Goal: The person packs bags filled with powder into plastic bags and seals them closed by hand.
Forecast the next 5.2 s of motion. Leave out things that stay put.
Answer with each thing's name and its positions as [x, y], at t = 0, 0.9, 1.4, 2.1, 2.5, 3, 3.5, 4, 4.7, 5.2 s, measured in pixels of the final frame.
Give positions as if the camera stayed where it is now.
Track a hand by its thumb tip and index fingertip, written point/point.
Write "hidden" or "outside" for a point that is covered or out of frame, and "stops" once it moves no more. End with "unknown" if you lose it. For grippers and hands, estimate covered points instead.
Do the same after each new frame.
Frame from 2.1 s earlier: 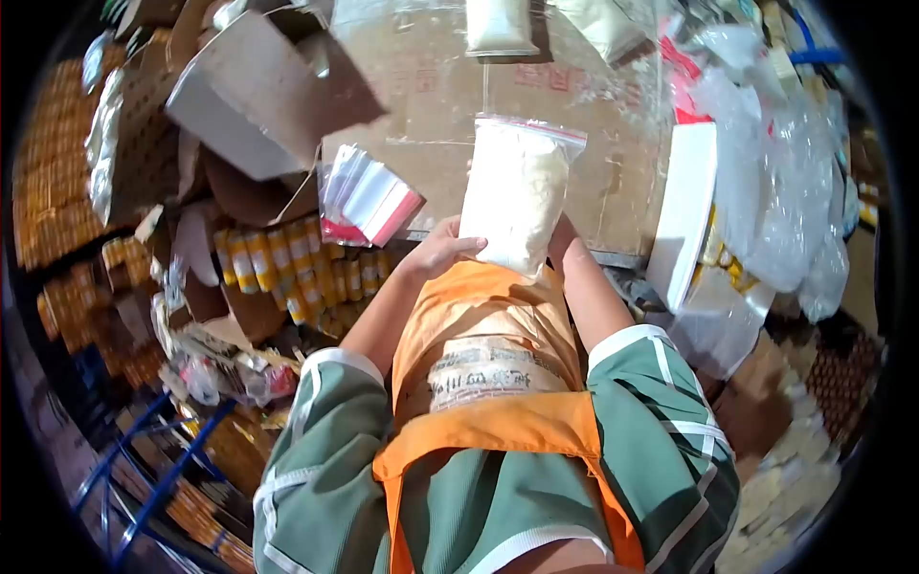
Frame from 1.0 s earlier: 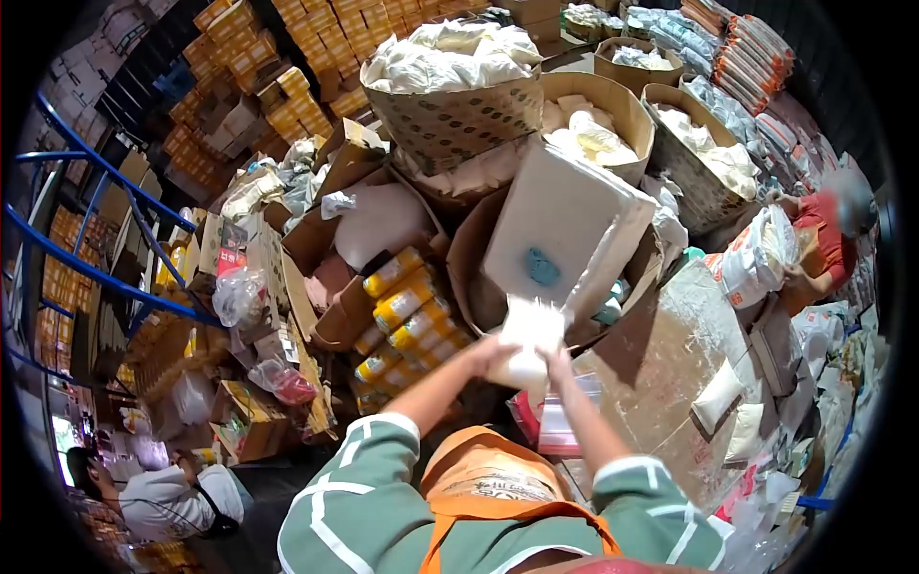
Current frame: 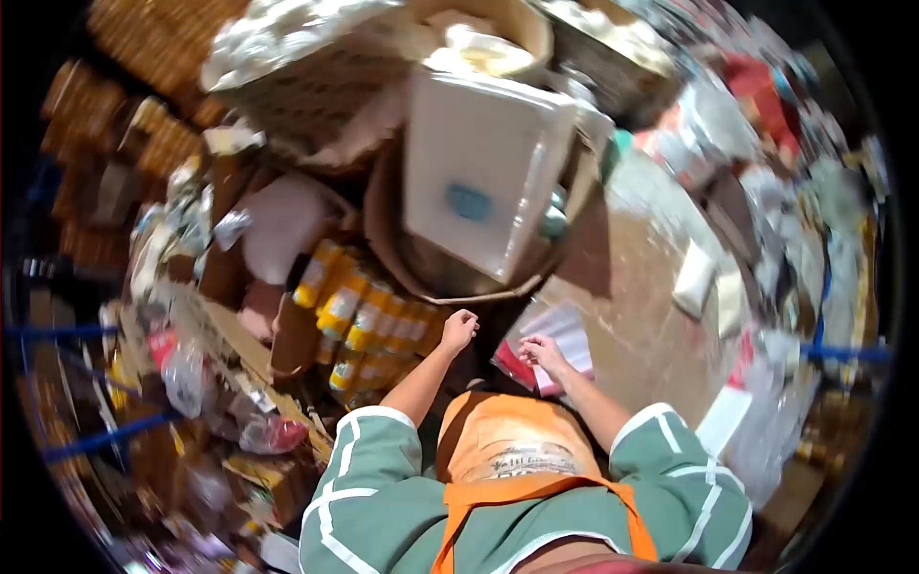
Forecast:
clear zip bag with red seal: hidden hidden hidden hidden hidden [557, 324] [585, 311] [610, 371] [690, 445] [694, 481]
left hand: [474, 319]/[477, 320] [566, 337]/[560, 337] [543, 376]/[539, 368] [539, 336]/[528, 319] [538, 320]/[531, 310] [534, 331]/[539, 325] [564, 344]/[575, 325] [584, 386]/[591, 368] [690, 456]/[689, 447] [698, 475]/[693, 476]
right hand: [524, 344]/[520, 342] [613, 435]/[607, 434] [613, 420]/[608, 420] [611, 440]/[606, 439] [605, 448]/[601, 448] [583, 437]/[578, 437] [581, 440]/[576, 440] [629, 382]/[621, 378] [688, 458]/[688, 454] [687, 487]/[698, 479]

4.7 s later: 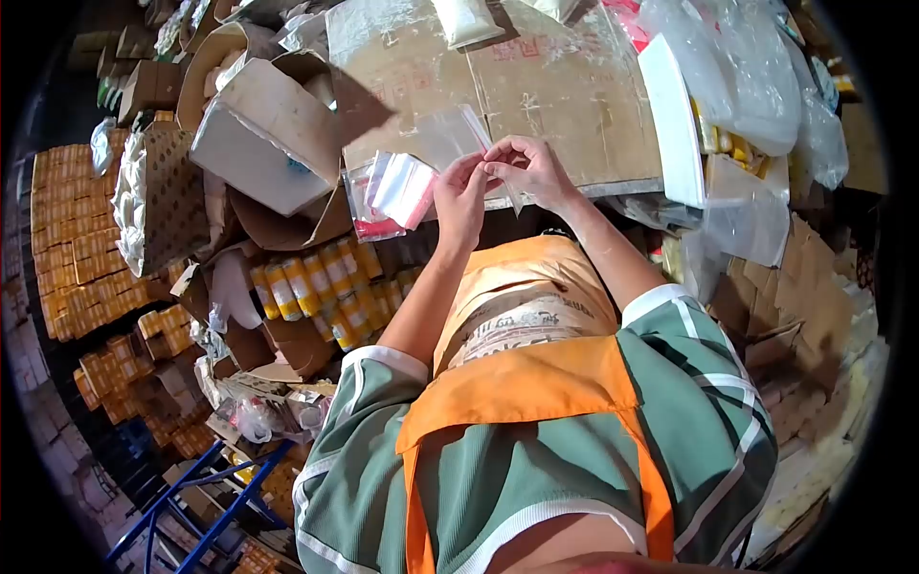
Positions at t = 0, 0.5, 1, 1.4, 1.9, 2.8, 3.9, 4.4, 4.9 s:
white powder pouch: [465, 19] [465, 19] [465, 19] [465, 19] [465, 19] [465, 19] [462, 12] [463, 26] [441, 85]
clear zip bag with red seal: [468, 151] [561, 181] [518, 177] [448, 169] [364, 194] [430, 157] [403, 191] [438, 182] [414, 199]
left hand: [483, 161]/[488, 153] [551, 171]/[554, 176] [508, 183]/[507, 186] [436, 171]/[457, 184] [360, 172]/[361, 206] [407, 148]/[419, 143] [429, 210]/[444, 231] [442, 204]/[462, 225] [414, 225]/[431, 245]
right hand: [490, 166]/[490, 161] [553, 199]/[562, 174] [519, 193]/[521, 193] [442, 200]/[440, 196] [375, 177]/[376, 203] [462, 146]/[462, 135] [456, 25]/[478, 1] [474, 29]/[468, 28] [459, 52]/[432, 60]

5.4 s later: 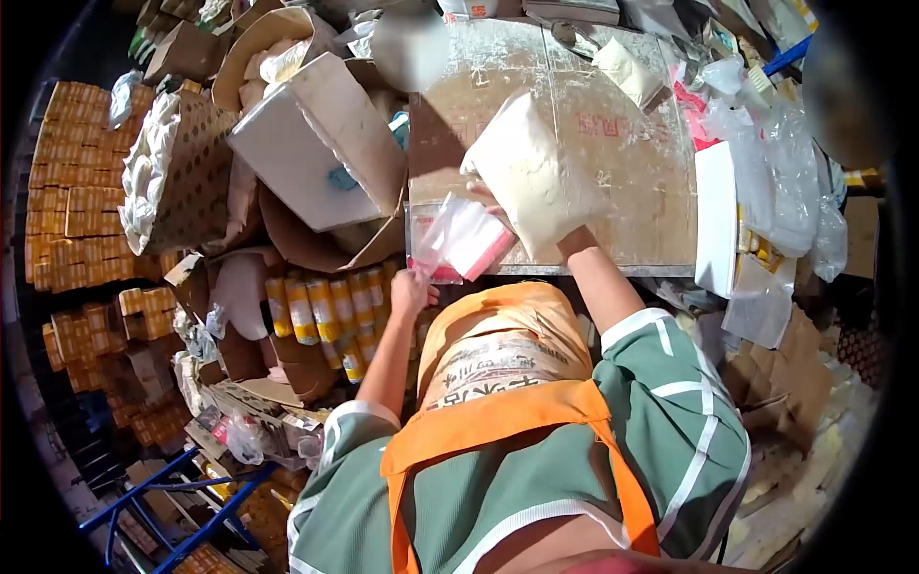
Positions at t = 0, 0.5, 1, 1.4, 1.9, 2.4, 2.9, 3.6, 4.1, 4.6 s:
white powder pouch: [531, 174] [456, 241] [519, 243] [599, 238] [640, 236] [584, 277] [581, 294] [575, 295] stops
clear zip bag with red seal: [448, 238] [421, 233] [444, 212] [523, 167] [625, 158] [596, 210] [614, 247] [611, 250] [612, 243] [615, 243]
left hand: [420, 264]/[431, 281] [405, 251]/[408, 261] [415, 229]/[413, 243] [503, 191]/[493, 204] [603, 197]/[595, 166] [574, 233]/[592, 234] [592, 254]/[613, 255] [595, 257]/[610, 265] [586, 257]/[604, 259] [581, 256]/[598, 258]
right hand: [534, 161]/[486, 156] [523, 209]/[482, 224] [545, 237]/[527, 246] [611, 218]/[581, 228] [660, 208]/[621, 205] [594, 241]/[594, 232] [646, 242]/[645, 239] [626, 261]/[634, 270] [630, 266]/[630, 263] [616, 270]/[616, 267]

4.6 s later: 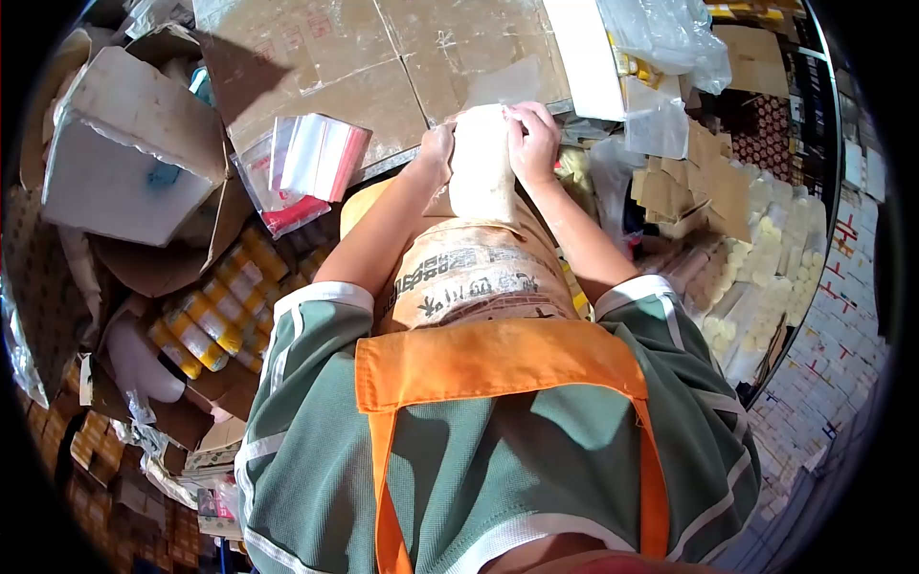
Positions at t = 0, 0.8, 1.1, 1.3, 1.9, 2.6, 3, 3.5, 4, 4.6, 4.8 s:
white powder pouch: [482, 165] [471, 176] [465, 163] [470, 146] [490, 119] [467, 133] [460, 133] [462, 106] [457, 96] stops
clear zip bag with red seal: [498, 89] [440, 117] [465, 100] [488, 75] [501, 60] [448, 94] [451, 113] [462, 106] [457, 97] stops
left hand: [460, 117]/[479, 113] [432, 135]/[438, 133] [426, 128]/[439, 123] [453, 127]/[448, 122] [455, 98]/[453, 92] [444, 119]/[445, 112] [441, 132]/[449, 135] [451, 128]/[457, 143] [426, 105]/[421, 111] [439, 101]/[429, 101] [430, 98]/[424, 100]
right hand: [512, 116]/[512, 113] [489, 137]/[491, 142] [493, 133]/[489, 131] [504, 103]/[501, 103] [520, 81]/[528, 95] [472, 118]/[468, 114] [473, 106]/[459, 117] [485, 105]/[481, 109] [487, 88]/[488, 91] [460, 98]/[462, 96] [474, 88]/[474, 85]

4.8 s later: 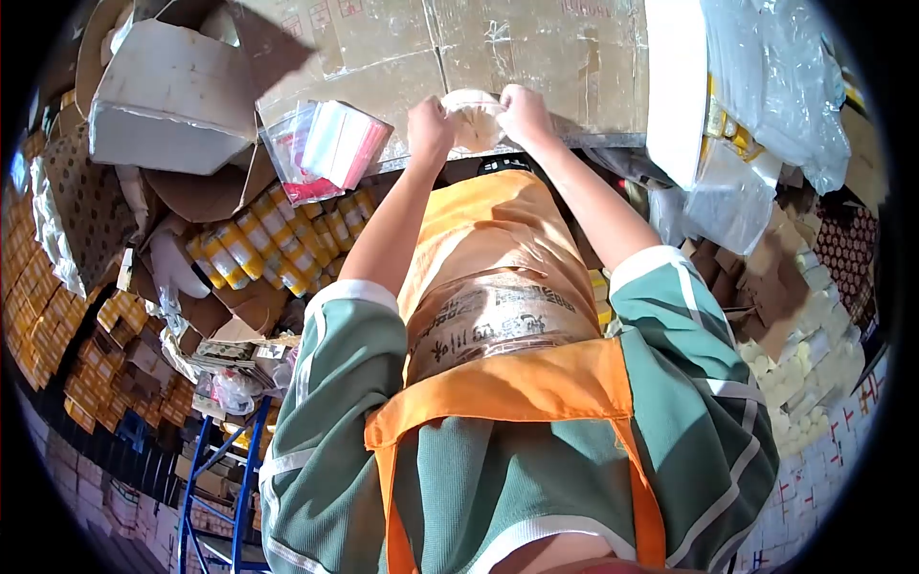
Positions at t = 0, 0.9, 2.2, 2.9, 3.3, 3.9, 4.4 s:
left hand: [447, 116]/[441, 115] [436, 143]/[428, 141] [482, 143]/[480, 133] [482, 113]/[475, 110] [483, 102]/[476, 99] [488, 96]/[483, 97] [512, 110]/[499, 105]
right hand: [503, 112]/[504, 108] [515, 136]/[516, 129] [510, 123]/[509, 116] [507, 109]/[505, 106] [505, 99]/[501, 95] [507, 123]/[502, 103] [498, 108]/[493, 111]

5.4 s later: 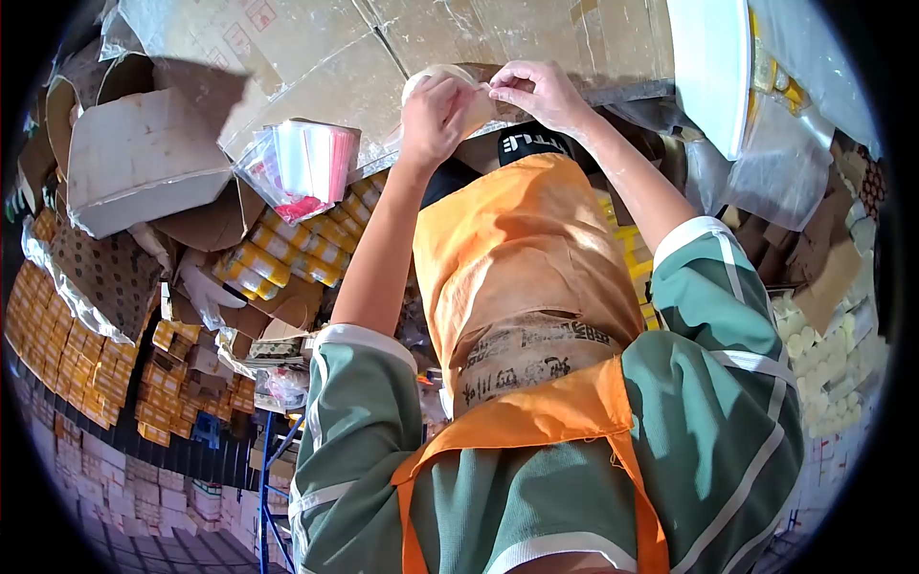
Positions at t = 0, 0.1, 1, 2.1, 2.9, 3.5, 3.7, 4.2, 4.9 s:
white powder pouch: [447, 102] [446, 101] [441, 98] [444, 91] [391, 154] [337, 287] [305, 372] [240, 369] [306, 263]
clear zip bag with red seal: [454, 99] [453, 98] [446, 97] [446, 90] [380, 146] [323, 280] [293, 368] [234, 367] [303, 261]
left hand: [467, 95]/[464, 95] [472, 104]/[467, 98] [472, 99]/[470, 98] [435, 149]/[404, 92] [400, 189]/[292, 181] [391, 308]/[320, 272] [351, 380]/[258, 343] [221, 368]/[216, 347] [288, 267]/[296, 243]
right hand: [495, 94]/[493, 88] [493, 93]/[492, 89] [487, 88]/[483, 88] [496, 92]/[469, 55] [418, 123]/[379, 115] [349, 303]/[299, 235] [294, 386]/[247, 342] [174, 359]/[194, 341] [304, 269]/[298, 240]

